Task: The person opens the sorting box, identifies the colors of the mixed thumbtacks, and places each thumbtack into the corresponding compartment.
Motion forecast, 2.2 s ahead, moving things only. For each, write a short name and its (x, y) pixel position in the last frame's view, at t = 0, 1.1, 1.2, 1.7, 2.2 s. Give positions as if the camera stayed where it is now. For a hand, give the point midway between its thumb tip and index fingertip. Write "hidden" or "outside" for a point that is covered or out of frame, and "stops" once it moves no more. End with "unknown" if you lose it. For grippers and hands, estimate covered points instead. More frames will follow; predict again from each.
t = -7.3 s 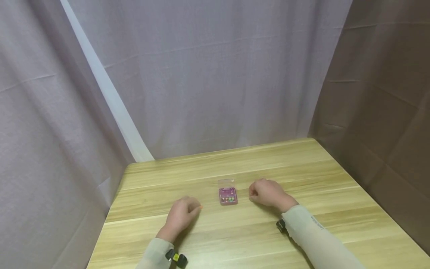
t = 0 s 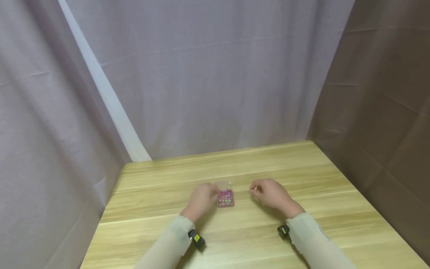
left hand: (227, 193) (217, 183) (220, 182) (224, 181) (224, 184)
right hand: (256, 191) (251, 195) (250, 196) (243, 201) (241, 202)

